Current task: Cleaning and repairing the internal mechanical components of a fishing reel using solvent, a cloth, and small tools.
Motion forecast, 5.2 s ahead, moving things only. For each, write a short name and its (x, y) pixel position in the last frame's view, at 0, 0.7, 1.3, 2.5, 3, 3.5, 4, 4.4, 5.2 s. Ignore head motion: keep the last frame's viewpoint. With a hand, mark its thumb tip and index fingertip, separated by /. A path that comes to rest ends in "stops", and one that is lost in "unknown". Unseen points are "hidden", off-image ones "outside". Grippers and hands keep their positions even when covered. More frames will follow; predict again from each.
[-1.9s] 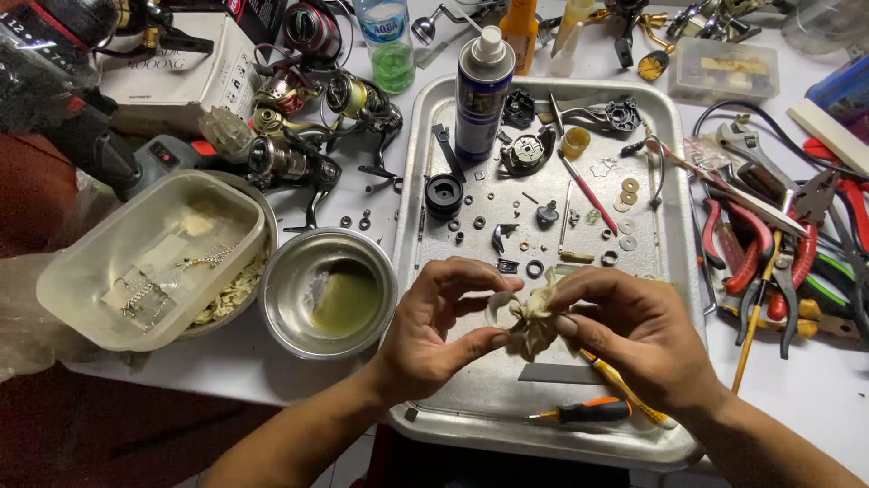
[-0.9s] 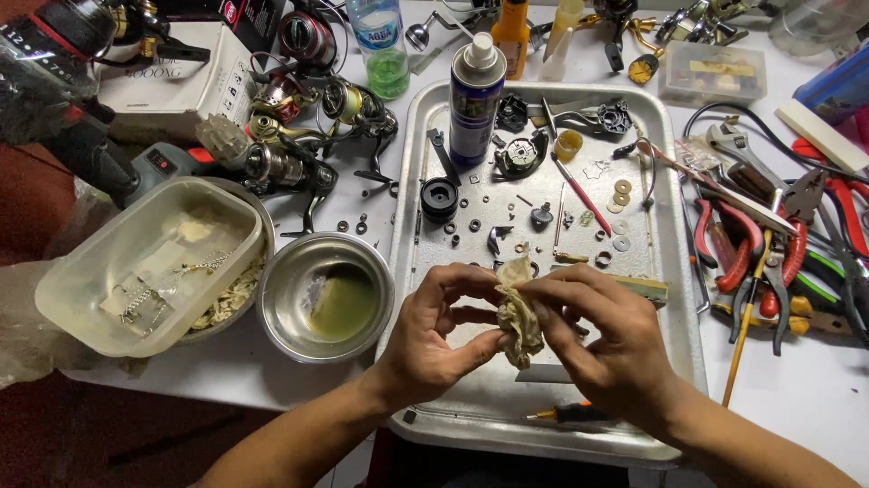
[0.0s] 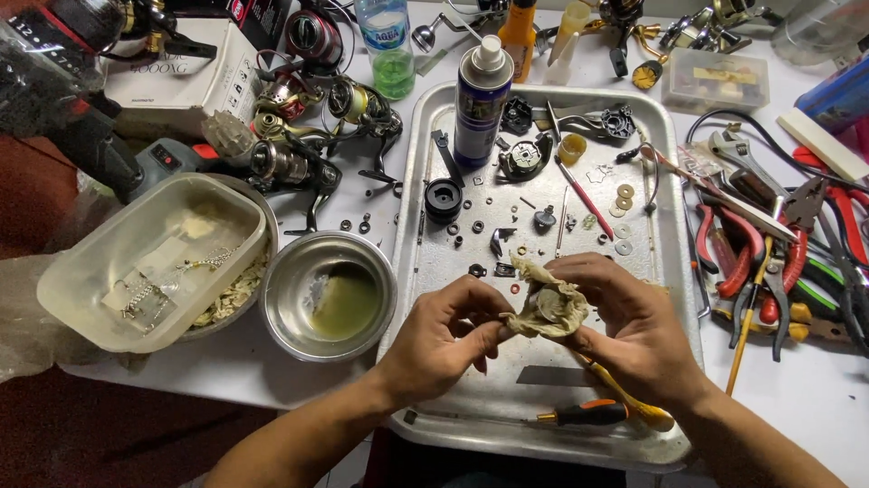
crumpled beige cloth: (547, 306) (542, 306) (580, 282) (551, 290) (557, 284) (552, 279) (555, 290) stops
silver metal ring sleeve: (550, 305) hidden hidden hidden hidden hidden (551, 285) (546, 284) (540, 284)
left hand: (508, 333)/(506, 320) (523, 332)/(530, 289) (570, 308)/(571, 273) (556, 307)/(564, 261) (537, 294)/(567, 259) (548, 297)/(540, 268) (532, 274)/(526, 269) (534, 277)/(525, 269) (533, 276)/(539, 258)
right hand: (563, 331)/(548, 278) (555, 335)/(549, 288) (581, 318)/(585, 271) (571, 304)/(561, 252) (570, 300)/(563, 248) (554, 303)/(551, 250) (550, 321)/(548, 257) (552, 311)/(547, 256) (563, 302)/(564, 278)

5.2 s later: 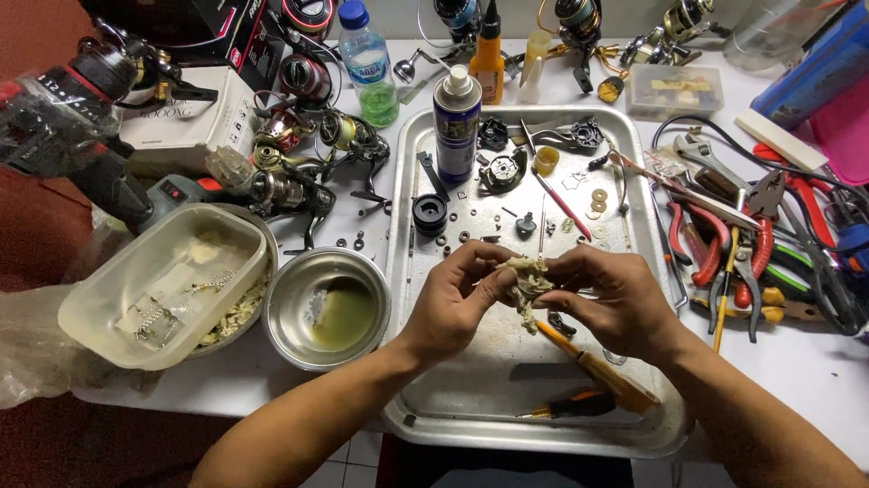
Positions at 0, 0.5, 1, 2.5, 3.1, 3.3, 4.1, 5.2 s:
crumpled beige cloth: (528, 285) (532, 289) (547, 281) (544, 293) (544, 288) (533, 282) (536, 268) (550, 284)
left hand: (510, 272)/(515, 256) (525, 289)/(533, 267) (504, 270)/(517, 255) (539, 307)/(529, 289) (523, 281)/(520, 273) (520, 277)/(517, 267) (522, 285)/(519, 265) (532, 298)/(525, 262)
right hand: (541, 295)/(541, 273) (539, 302)/(533, 299) (554, 299)/(574, 292) (539, 292)/(526, 280) (548, 296)/(531, 279) (541, 298)/(523, 291) (547, 287)/(522, 277) (546, 290)/(532, 280)

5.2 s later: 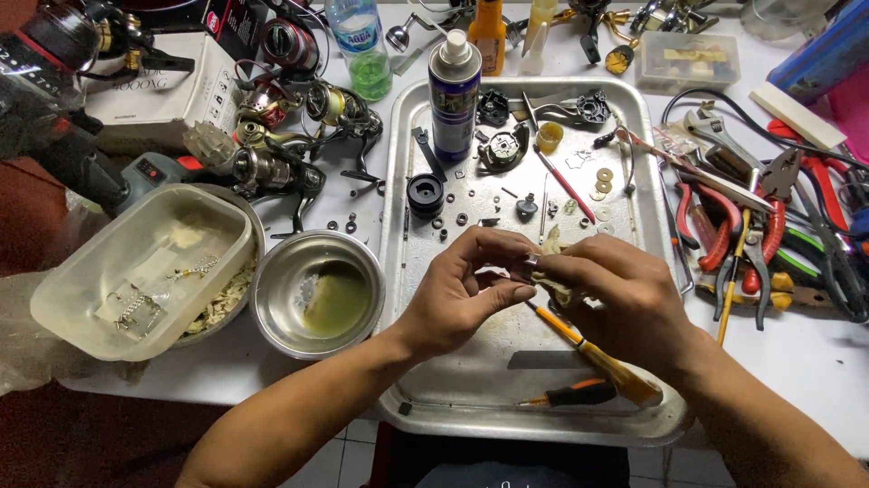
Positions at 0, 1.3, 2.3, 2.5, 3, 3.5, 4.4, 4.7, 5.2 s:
crumpled beige cloth: (554, 271) (574, 270) (591, 260) (553, 267) (566, 260) (571, 283) (574, 290) (575, 291) (491, 344)
silver metal ring sleeve: (530, 268) (532, 287) (532, 276) (525, 284) (524, 273) (531, 285) (541, 292) (541, 304) (537, 296)
left hand: (534, 287)/(528, 248) (530, 294)/(539, 270) (530, 300)/(507, 208) (530, 302)/(503, 210) (526, 296)/(500, 211) (529, 303)/(531, 240) (534, 326)/(540, 272) (539, 327)/(546, 276) (537, 315)/(545, 268)
right hand: (549, 277)/(534, 267) (552, 279)/(535, 281) (563, 272)/(560, 245) (554, 292)/(533, 271) (568, 273)/(559, 260) (544, 278)/(532, 283) (533, 283)/(547, 303) (560, 250)/(570, 286) (529, 316)/(522, 323)

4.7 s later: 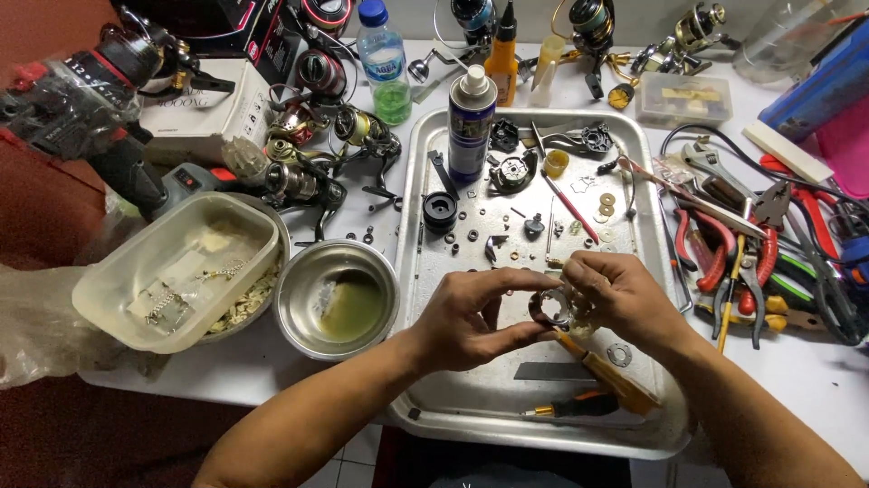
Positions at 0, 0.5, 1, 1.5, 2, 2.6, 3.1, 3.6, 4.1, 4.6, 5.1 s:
crumpled beige cloth: (578, 306) (498, 354) (498, 354) (498, 354) (498, 354) (497, 344) (571, 290) (566, 239) (586, 248) (562, 271) (553, 273)
silver metal ring sleeve: (550, 308) (546, 302) (529, 283) (545, 286) (503, 246) (508, 233) (512, 225) (515, 225) (533, 242) (545, 284) (542, 291)
left hand: (548, 329)/(555, 282) (546, 317)/(554, 272) (534, 298)/(526, 270) (541, 307)/(546, 264) (518, 268)/(495, 229) (514, 255)/(504, 217) (512, 242)/(512, 210) (508, 239)/(511, 215) (513, 245)/(534, 232) (530, 288)/(535, 267) (531, 300)/(539, 276)
right hand: (565, 264)/(574, 299) (536, 324)/(530, 331) (565, 279)/(540, 276) (562, 277)/(553, 308) (536, 299)/(534, 296) (507, 311)/(515, 305) (553, 270)/(571, 276) (560, 234)/(547, 231) (581, 247)/(576, 237) (562, 265)/(555, 257) (557, 278)/(552, 269)

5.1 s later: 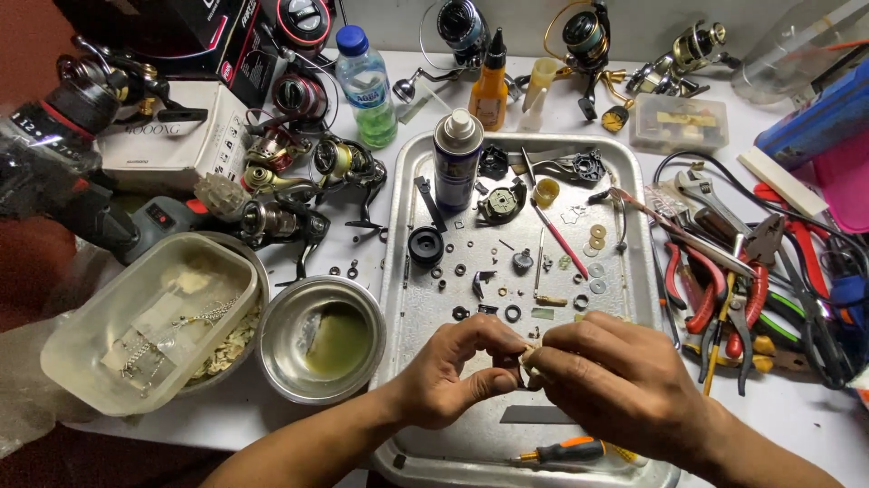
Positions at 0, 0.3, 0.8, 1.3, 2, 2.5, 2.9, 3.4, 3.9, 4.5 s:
crumpled beige cloth: (534, 361) (533, 359) (569, 357) (585, 349) (556, 358) (555, 350) (562, 346) (562, 353) (567, 362) (557, 384)
silver metal ring sleeve: (524, 369) (523, 366) (523, 360) (526, 361) (525, 358) (520, 348) (520, 346) (519, 345) (524, 355) (522, 376)
left hand: (512, 379)/(521, 352) (510, 375)/(517, 348) (500, 368)/(509, 343) (510, 378)/(513, 343) (520, 379)/(506, 352) (515, 369)/(500, 342) (519, 371)/(503, 342) (518, 368)/(506, 345) (506, 366)/(513, 336) (510, 377)/(520, 351)
right hand: (537, 370)/(533, 360) (542, 370)/(534, 354) (545, 359)/(550, 340) (557, 346)/(559, 327) (537, 352)/(543, 343) (535, 344)/(540, 329) (544, 347)/(545, 333) (538, 358)/(541, 343) (540, 366)/(544, 343) (537, 381)/(531, 371)

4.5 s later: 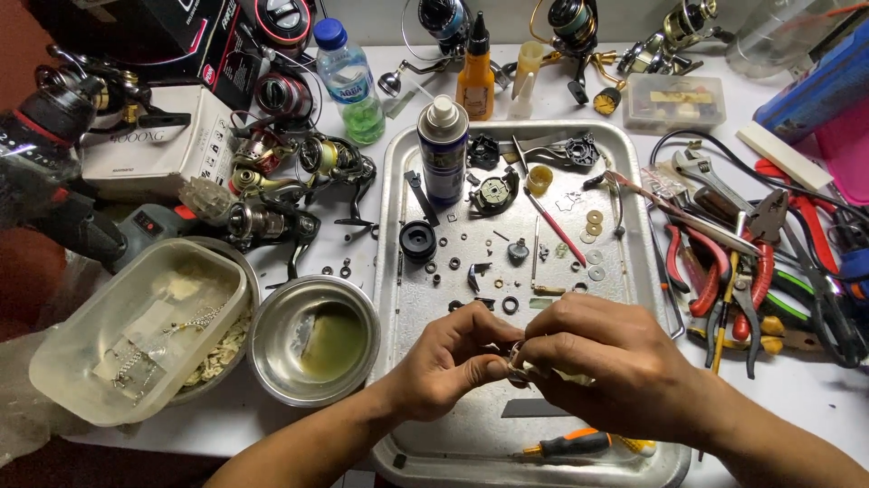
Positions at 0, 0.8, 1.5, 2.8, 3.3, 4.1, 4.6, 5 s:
crumpled beige cloth: (550, 371) (561, 345) (520, 340) (549, 343) (545, 348) (516, 348) (517, 347) (515, 354)
left hand: (504, 367)/(515, 340) (499, 359)/(511, 337) (497, 354)/(503, 343) (492, 350)/(506, 341) (498, 357)/(510, 344) stops
right hand: (528, 368)/(522, 358) (529, 345)/(539, 324) (524, 353)/(518, 333) (537, 342)/(520, 324) (525, 356)/(518, 340) (524, 362)/(515, 341) stops

